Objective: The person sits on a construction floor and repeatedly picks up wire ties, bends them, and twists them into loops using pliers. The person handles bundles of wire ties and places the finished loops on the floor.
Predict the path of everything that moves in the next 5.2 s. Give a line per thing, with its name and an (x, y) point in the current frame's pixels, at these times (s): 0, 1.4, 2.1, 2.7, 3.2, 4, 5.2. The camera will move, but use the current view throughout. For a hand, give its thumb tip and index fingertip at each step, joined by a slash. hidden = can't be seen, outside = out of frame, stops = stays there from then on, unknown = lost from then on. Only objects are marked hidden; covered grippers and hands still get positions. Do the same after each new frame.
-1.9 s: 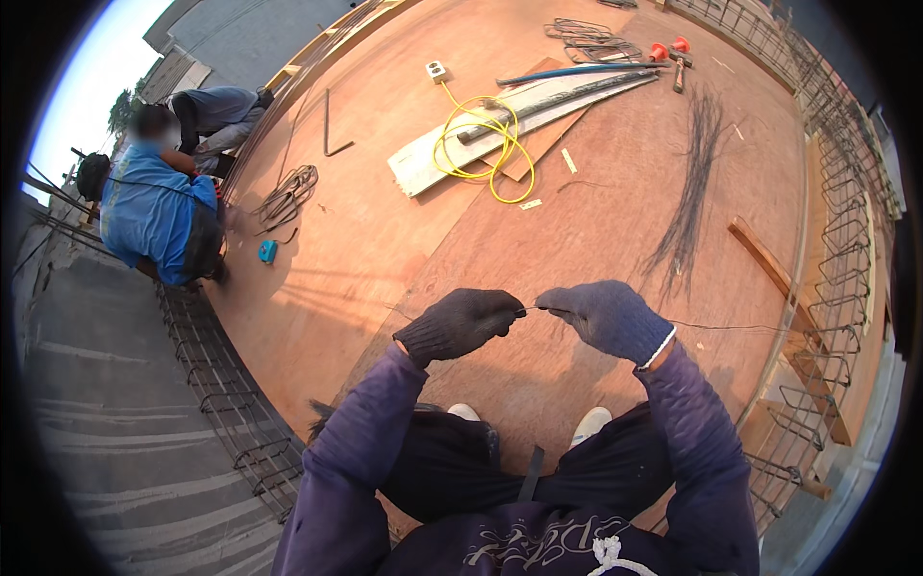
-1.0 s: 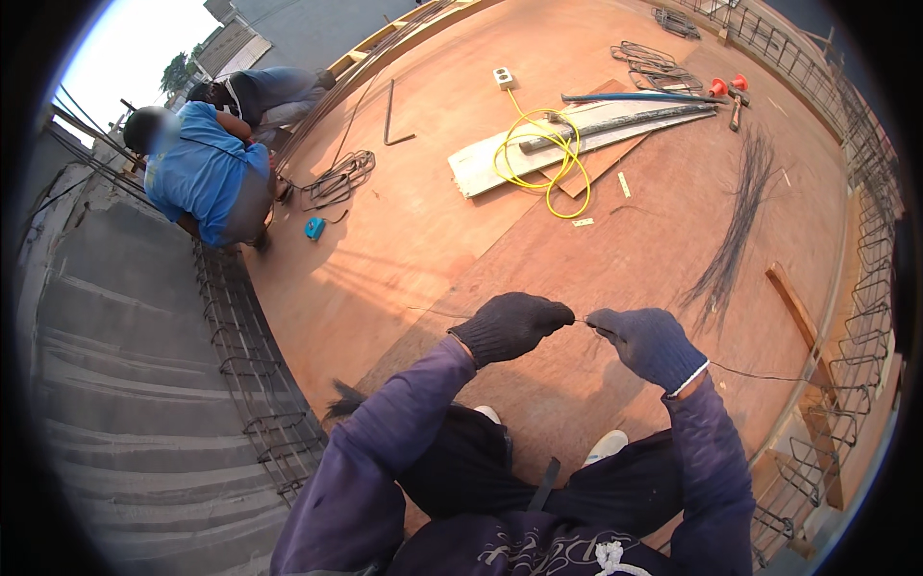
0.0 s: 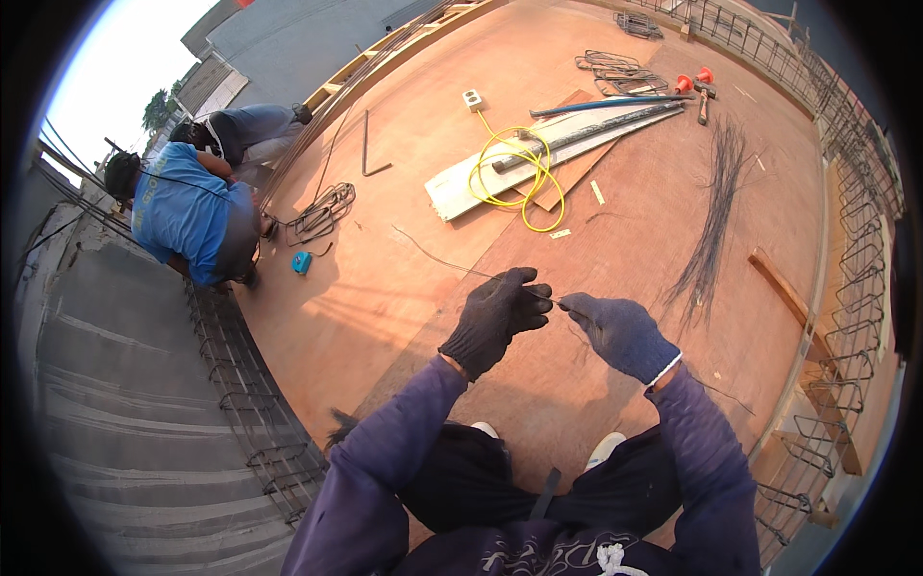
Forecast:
left hand: (526, 276)/(538, 275) (504, 266)/(516, 264) (454, 245)/(461, 229) (449, 244)/(455, 236) (429, 236)/(434, 226) (442, 246)/(454, 230) (495, 257)/(508, 252)
right hand: (573, 317)/(567, 303) (578, 316)/(572, 302) (586, 321)/(578, 314) (592, 323)/(586, 318) (602, 319)/(597, 316) (593, 326)/(588, 334) (568, 305)/(564, 296)

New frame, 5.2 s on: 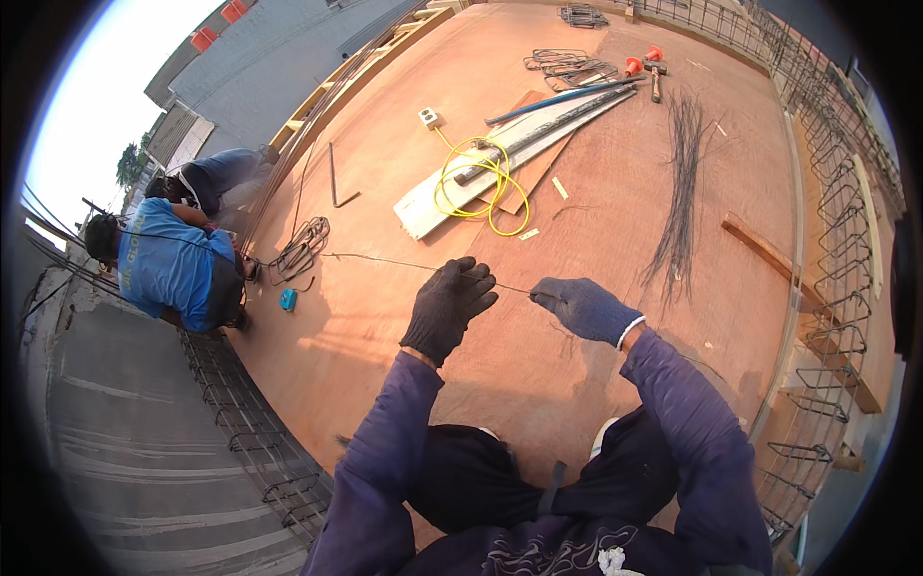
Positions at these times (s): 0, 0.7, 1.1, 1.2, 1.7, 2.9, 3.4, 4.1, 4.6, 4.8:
long twisted tie wire: (519, 291) (486, 289) (489, 291) (485, 290) (493, 286) (579, 257) (701, 210) hidden hidden hidden
folded bundle of tie wires: (343, 454) (343, 454) (343, 454) (343, 454) (343, 454) (343, 454) (343, 454) (343, 454) (406, 425) (433, 416)
left hand: (460, 269)/(474, 261) (433, 271)/(448, 266) (440, 269)/(457, 267) (430, 270)/(447, 267) (395, 272)/(409, 262) (572, 211)/(573, 217) (560, 353)/(556, 333) (442, 456)/(429, 454) (453, 443)/(445, 435) (480, 443)/(473, 431)
right hand: (538, 302)/(534, 294) (498, 299)/(496, 292) (502, 298)/(497, 292) (501, 298)/(497, 291) (529, 297)/(524, 291) (625, 444)/(625, 438) (687, 244)/(686, 249) (633, 372)/(632, 358) (539, 403)/(536, 386) (525, 415)/(519, 391)

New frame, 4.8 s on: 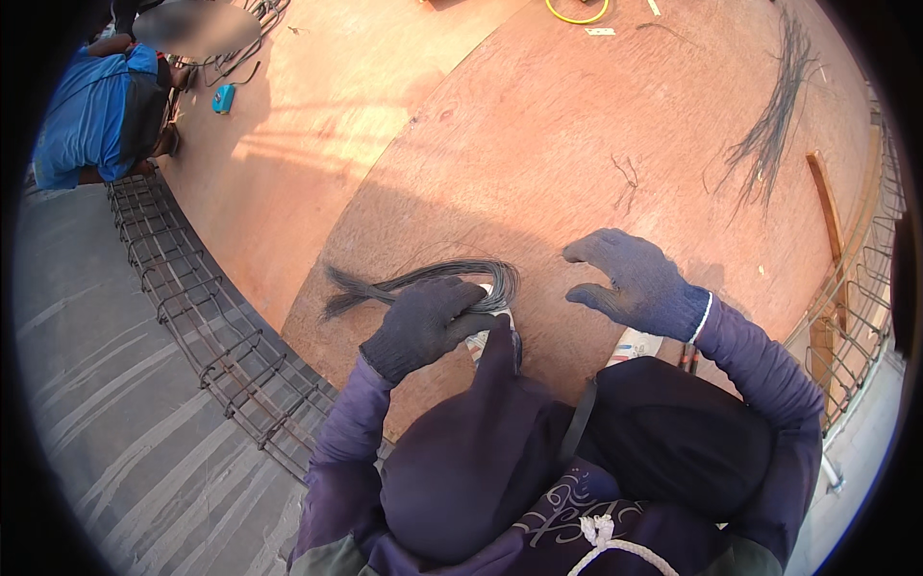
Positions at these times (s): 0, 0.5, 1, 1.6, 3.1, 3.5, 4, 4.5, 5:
folded bundle of tie wires: (430, 285) (469, 291) (477, 293) (473, 290) (479, 252) (465, 274) (433, 296) (533, 278) (580, 253)
few thin tie wire strands: hidden hidden hidden hidden (593, 241) (614, 247) (730, 247) (741, 252) (774, 308)
left hand: (493, 324)/(481, 298) (528, 339)/(517, 309) (540, 343)/(526, 317) (544, 340)/(526, 312) (475, 272)/(467, 249) (471, 290)/(446, 285) (454, 303)/(427, 307) (568, 296)/(559, 279) (707, 320)/(751, 281)
right hand: (575, 297)/(570, 254) (568, 322)/(568, 297) (579, 313)/(580, 288) (581, 316)/(574, 301) (607, 274)/(612, 259) (663, 213)/(670, 229) (844, 240)/(841, 252) (855, 337)/(848, 338) (791, 329)/(773, 325)

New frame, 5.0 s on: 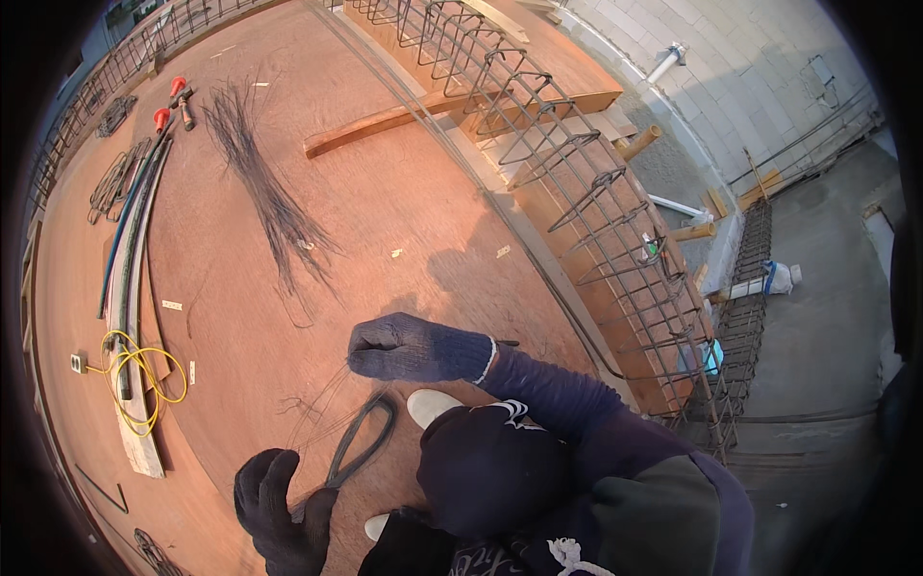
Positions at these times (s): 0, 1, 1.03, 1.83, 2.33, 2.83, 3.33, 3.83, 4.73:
few thin tie wire strands: (326, 396) (312, 452) (316, 456) (284, 430) (329, 459) (426, 480) (542, 521) (576, 484) (636, 469)
left hand: (320, 488)/(288, 453) (306, 463)/(301, 466) (301, 464)/(300, 468) (281, 437)/(283, 442) (332, 467)/(327, 475) (457, 486)/(440, 490) (568, 511)/(542, 523) (598, 482)/(569, 490) (621, 476)/(612, 478)
right hand: (351, 363)/(358, 369) (430, 233)/(430, 197) (477, 199)/(478, 173) (591, 204)/(597, 169) (589, 220)/(595, 180) (589, 208)/(592, 168) (569, 214)/(574, 182) (553, 201)/(554, 165) (688, 441)/(651, 440)

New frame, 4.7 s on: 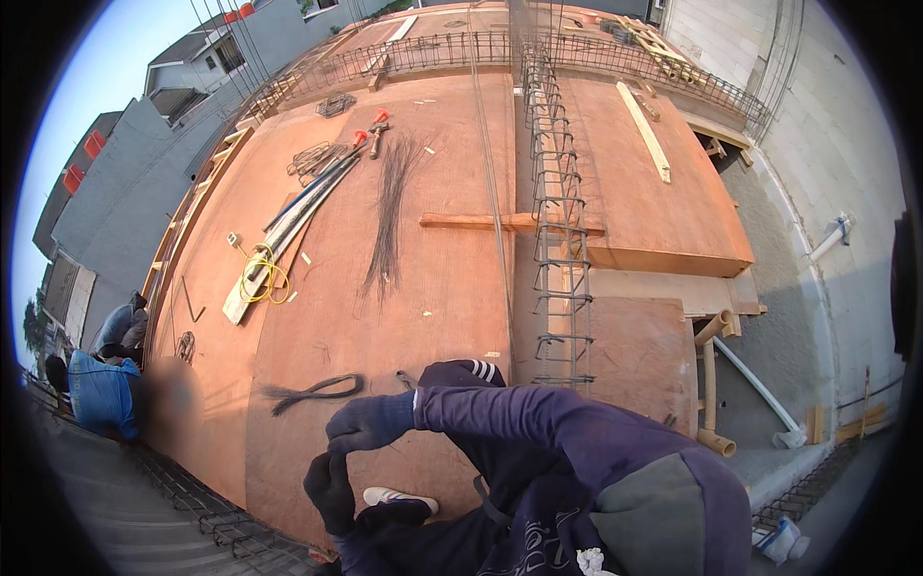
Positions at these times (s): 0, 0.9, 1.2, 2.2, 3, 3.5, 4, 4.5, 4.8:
few thin tie wire strands: (330, 449) (443, 462) (460, 453) (443, 393) hidden hidden hidden hidden hidden
left hand: (335, 457)/(338, 459) (434, 477)/(432, 471) (435, 466)/(432, 463) (382, 393)/(397, 381) (338, 359)/(354, 349) (346, 341)/(348, 338) (396, 335)/(379, 328) (389, 345)/(369, 339) (381, 348)/(360, 342)
right hand: (337, 452)/(344, 447) (470, 458)/(459, 451) (483, 451)/(473, 445) (475, 395)/(477, 389) (444, 359)/(441, 349) (408, 360)/(405, 348) (405, 365)/(405, 357) (419, 361)/(403, 358) (414, 358)/(416, 350)

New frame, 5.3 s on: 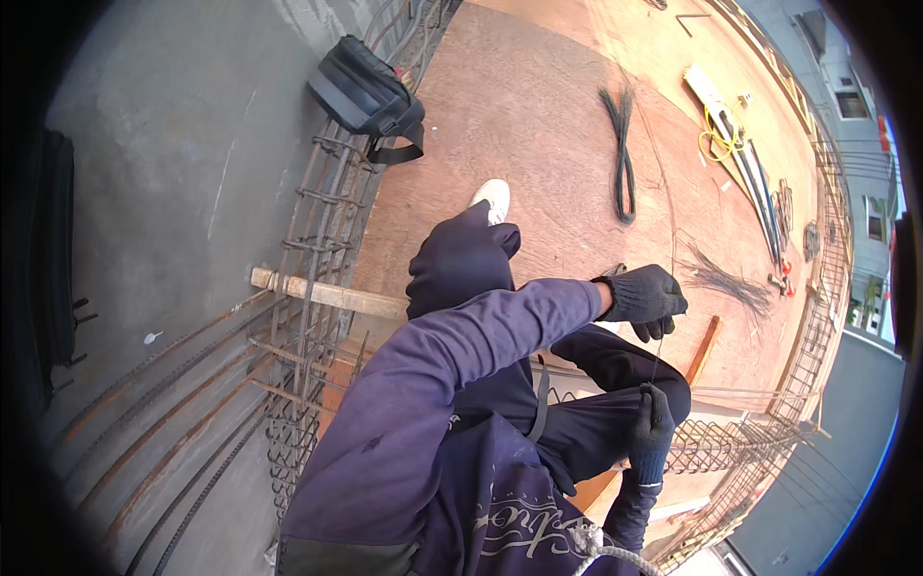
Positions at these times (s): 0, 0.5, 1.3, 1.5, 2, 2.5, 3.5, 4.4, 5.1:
few thin tie wire strands: (656, 363) (629, 347) (614, 333) (619, 341) (608, 342) (602, 355) (679, 456) (679, 473) (689, 469)
left hand: (685, 304)/(677, 314) (658, 248)/(649, 250) (590, 134)/(593, 136) (615, 199)/(617, 203) (581, 172)/(584, 178) (602, 324)/(624, 284) (668, 440)/(677, 438) (668, 460)/(682, 458) (680, 457)/(686, 454)
right hand: (649, 399)/(646, 388) (618, 422)/(625, 412) (618, 444)/(624, 436) (614, 429)/(618, 422) (617, 426)/(619, 424) (594, 389)/(595, 391) (659, 484)/(694, 483) (657, 482)/(694, 485) (647, 476)/(704, 496)

